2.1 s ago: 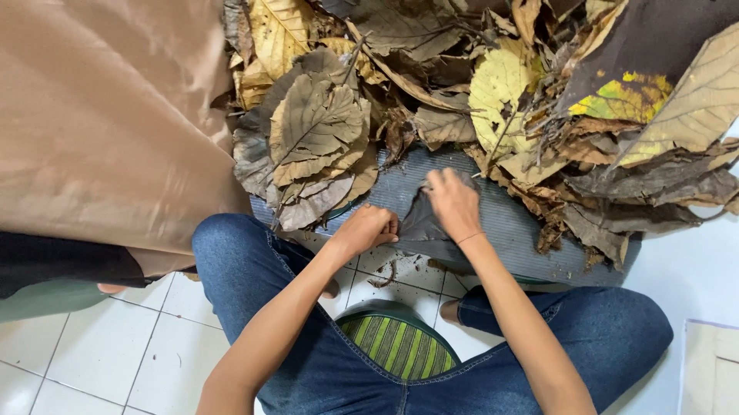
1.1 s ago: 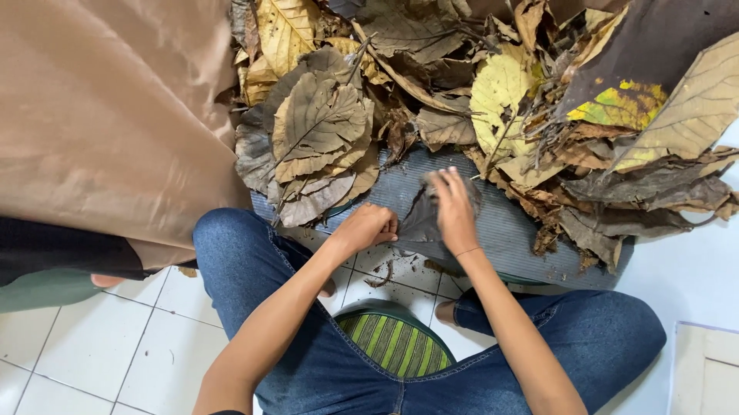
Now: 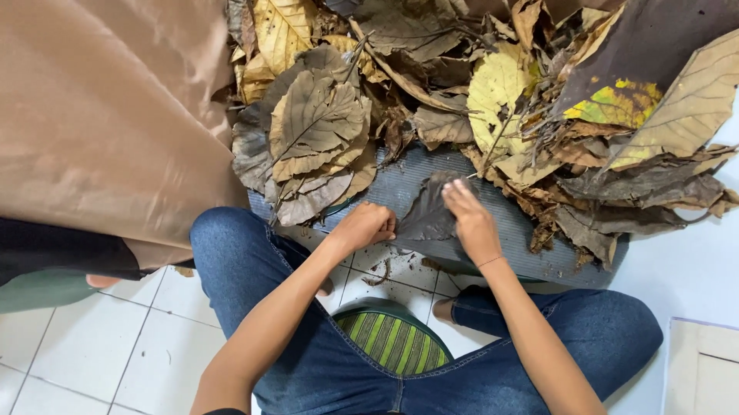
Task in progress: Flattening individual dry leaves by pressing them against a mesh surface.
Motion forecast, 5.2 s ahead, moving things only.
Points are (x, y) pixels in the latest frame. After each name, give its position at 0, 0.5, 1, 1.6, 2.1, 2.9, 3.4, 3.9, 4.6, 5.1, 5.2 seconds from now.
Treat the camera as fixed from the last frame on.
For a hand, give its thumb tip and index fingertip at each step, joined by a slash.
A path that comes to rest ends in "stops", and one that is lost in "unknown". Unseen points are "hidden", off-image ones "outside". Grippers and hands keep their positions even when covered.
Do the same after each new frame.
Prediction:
right hand: (466, 212)/(446, 195) (446, 214)/(434, 203) (434, 220)/(420, 209) (437, 210)/(422, 200) (433, 212)/(420, 201) (438, 207)/(426, 196) (460, 207)/(449, 191) (469, 211)/(457, 193) (452, 217)/(437, 204) (455, 206)/(440, 191) (429, 219)/(411, 211)

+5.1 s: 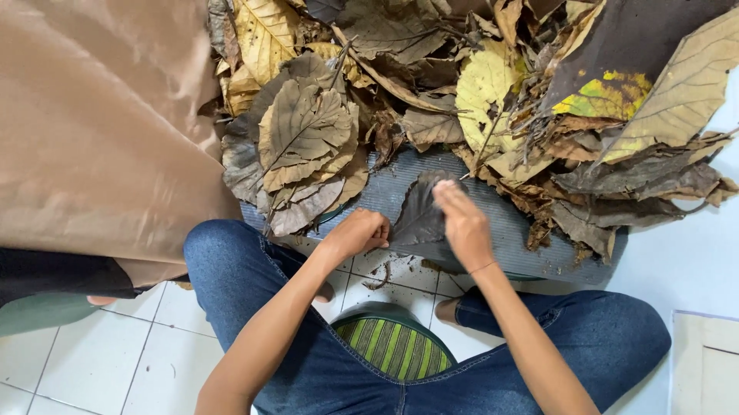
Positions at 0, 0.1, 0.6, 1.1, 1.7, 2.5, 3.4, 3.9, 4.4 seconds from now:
small dark gray-brown leaf: (424, 211) (437, 203) (441, 212) (437, 218) (440, 214) (426, 216) (431, 203) (426, 208) (421, 204)
left hand: (387, 248)/(379, 246) (386, 249)/(379, 246) (384, 248)/(377, 244) (386, 249)/(378, 244) (386, 246)/(377, 243) (384, 246)/(377, 243) (381, 241)/(375, 241) (380, 243)/(374, 242) (382, 235)/(378, 224)
right hand: (449, 207)/(433, 194) (423, 222)/(405, 215) (421, 227)/(404, 221) (424, 222)/(409, 214) (417, 232)/(400, 224) (458, 211)/(444, 193) (427, 232)/(405, 222) (492, 207)/(480, 187) (454, 204)/(462, 196)

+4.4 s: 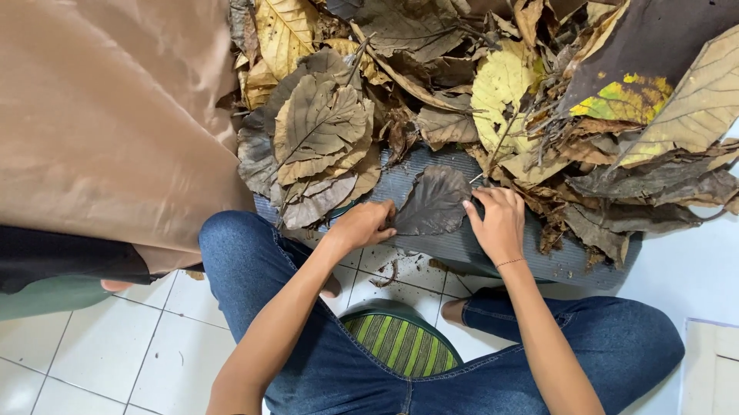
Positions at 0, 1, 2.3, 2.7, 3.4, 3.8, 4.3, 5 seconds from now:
small dark gray-brown leaf: (433, 202) (330, 119) (310, 102) (312, 109) (317, 116) stops
left hand: (392, 232)/(389, 221) (296, 155)/(287, 158) (341, 158)/(299, 131) (340, 164)/(299, 140) (341, 166)/(299, 139) (354, 167)/(315, 132) (332, 162)/(296, 135) (395, 192)/(377, 206)
right hand: (465, 203)/(473, 195) (375, 109)/(381, 110) (328, 132)/(316, 112) (329, 137)/(317, 115) (351, 152)/(341, 126) (456, 190)/(450, 178) (504, 203)/(505, 191) (511, 198)/(511, 193)

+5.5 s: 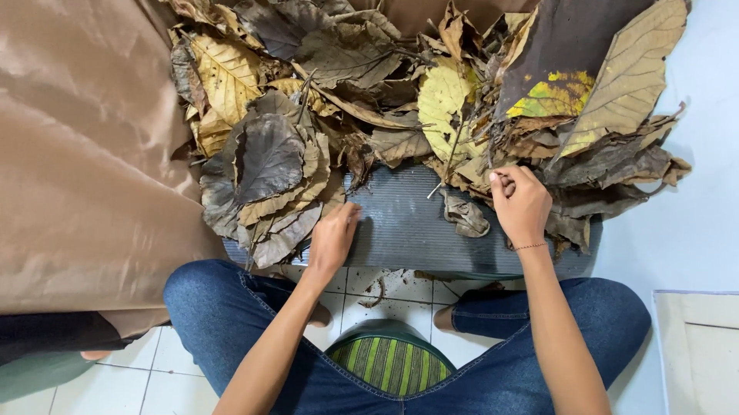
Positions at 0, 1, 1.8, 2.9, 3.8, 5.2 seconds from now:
large purple-brown leaf with yellow patch: (566, 48) (566, 48) (540, 55) (404, 230) (397, 220) (403, 216)
small crumpled gray rag: (465, 214) (465, 214) (465, 214) hidden (469, 208) (441, 210)
left hand: (358, 218)/(357, 214) (512, 108)/(501, 110) (441, 82)/(431, 109) (330, 235)/(319, 246) (325, 242)/(318, 252) (336, 245)/(333, 244)
right hand: (495, 175)/(495, 176) (544, 119)/(543, 113) (593, 109)/(575, 116) (463, 204)/(464, 211) (465, 220)/(470, 205) (451, 230)/(453, 212)

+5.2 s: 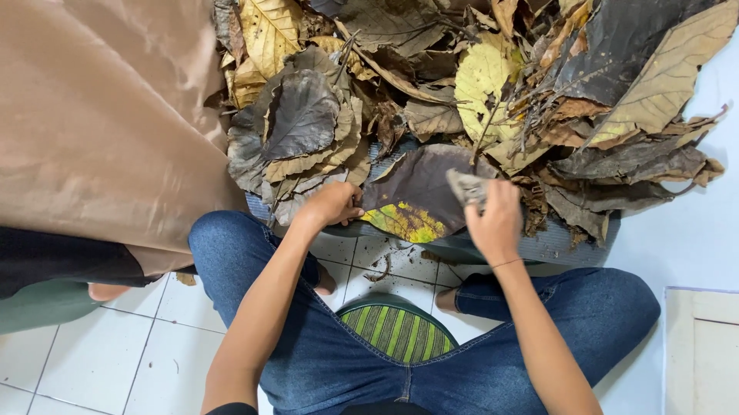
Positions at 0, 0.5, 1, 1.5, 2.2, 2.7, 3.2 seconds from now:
large purple-brown leaf with yellow patch: (424, 193) (429, 188) (434, 189) stops
small crumpled gray rag: (468, 188) (415, 211) (401, 217) (414, 207) (403, 212) (475, 187) (440, 191)
left hand: (360, 211)/(357, 209) (366, 216)/(361, 218) (371, 219)/(361, 223) (372, 218)/(361, 219) (390, 209)/(396, 175) (392, 217)/(396, 182) (394, 218)/(396, 183)
right hand: (478, 207)/(482, 190) (431, 218)/(420, 200) (415, 228)/(406, 222) (423, 220)/(418, 212) (415, 223)/(406, 216) (483, 193)/(482, 192) (445, 204)/(446, 196)

